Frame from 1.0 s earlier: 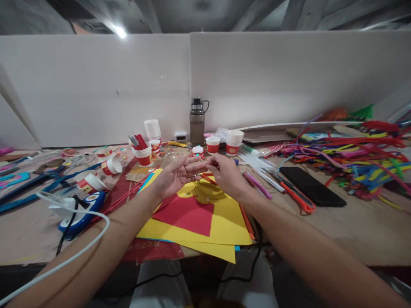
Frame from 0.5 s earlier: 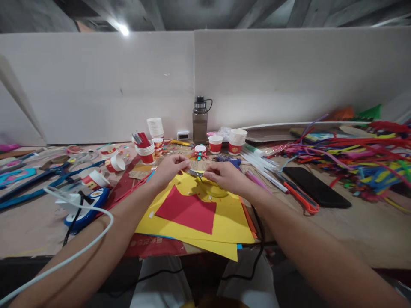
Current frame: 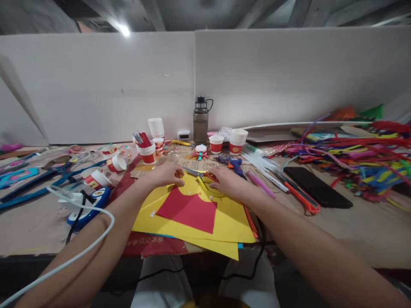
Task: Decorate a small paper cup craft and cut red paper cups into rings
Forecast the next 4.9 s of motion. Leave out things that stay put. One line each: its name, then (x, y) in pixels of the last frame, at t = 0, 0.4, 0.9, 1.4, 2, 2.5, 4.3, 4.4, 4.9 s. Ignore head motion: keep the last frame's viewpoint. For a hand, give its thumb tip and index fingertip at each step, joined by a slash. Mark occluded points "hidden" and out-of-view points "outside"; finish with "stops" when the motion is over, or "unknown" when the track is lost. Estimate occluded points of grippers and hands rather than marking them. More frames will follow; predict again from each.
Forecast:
left hand: (183, 182)/(183, 178) (184, 182)/(182, 180) (199, 174)/(197, 179) (198, 167)/(195, 174) (201, 170)/(205, 169) (208, 175)/(212, 170) (203, 172)/(205, 174) stops
right hand: (210, 186)/(207, 176) (211, 178)/(208, 172) (210, 173)/(208, 173) (211, 169)/(208, 172) (208, 167)/(204, 168) (213, 168)/(212, 170) unknown

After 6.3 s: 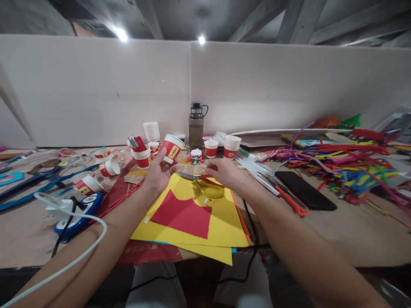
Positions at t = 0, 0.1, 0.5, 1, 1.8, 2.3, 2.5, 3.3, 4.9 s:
red and white paper cup: (171, 150) (172, 151) (173, 151) (172, 152) (178, 156) (169, 148) (167, 148) (167, 148) (170, 149)
scissors with yellow and red handles: (201, 182) (201, 181) (199, 177) (204, 155) (211, 160) (204, 167) (202, 170) (200, 172) (200, 173)
left hand: (166, 149)/(170, 152) (167, 150)/(169, 153) (175, 155)/(170, 150) (175, 155)/(167, 147) (177, 155)/(177, 157) (164, 147)/(169, 149) (165, 148)/(166, 147) (170, 149)/(163, 142) (174, 153)/(168, 144)
right hand: (206, 170)/(207, 172) (206, 180)/(207, 177) (206, 186)/(203, 174) (202, 171)/(202, 149) (203, 165)/(202, 151) (198, 170)/(198, 165) (196, 174)/(198, 172) (194, 177)/(197, 177) (196, 178)/(197, 180)

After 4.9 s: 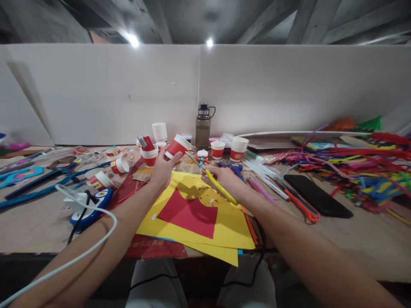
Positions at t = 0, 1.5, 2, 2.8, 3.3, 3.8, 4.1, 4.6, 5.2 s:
red and white paper cup: (178, 149) (178, 150) (178, 150) (179, 149) (175, 151) (182, 153) (184, 154) stops
left hand: (182, 153)/(176, 144) (181, 152)/(175, 145) (181, 153)/(175, 145) (180, 151)/(176, 144) (175, 148)/(172, 145) (182, 153)/(180, 149) (184, 154)/(182, 151) (180, 152)/(182, 153) (180, 152)/(183, 153)

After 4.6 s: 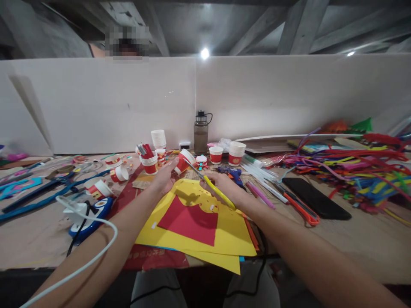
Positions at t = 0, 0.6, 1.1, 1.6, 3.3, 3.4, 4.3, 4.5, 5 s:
left hand: (179, 159)/(181, 159) (179, 158)/(182, 159) (178, 157)/(180, 157) (182, 159)/(185, 159) (188, 163)/(186, 158) (186, 160)/(186, 158) (186, 158)/(187, 158) (181, 156)/(185, 159) (185, 158)/(188, 160)

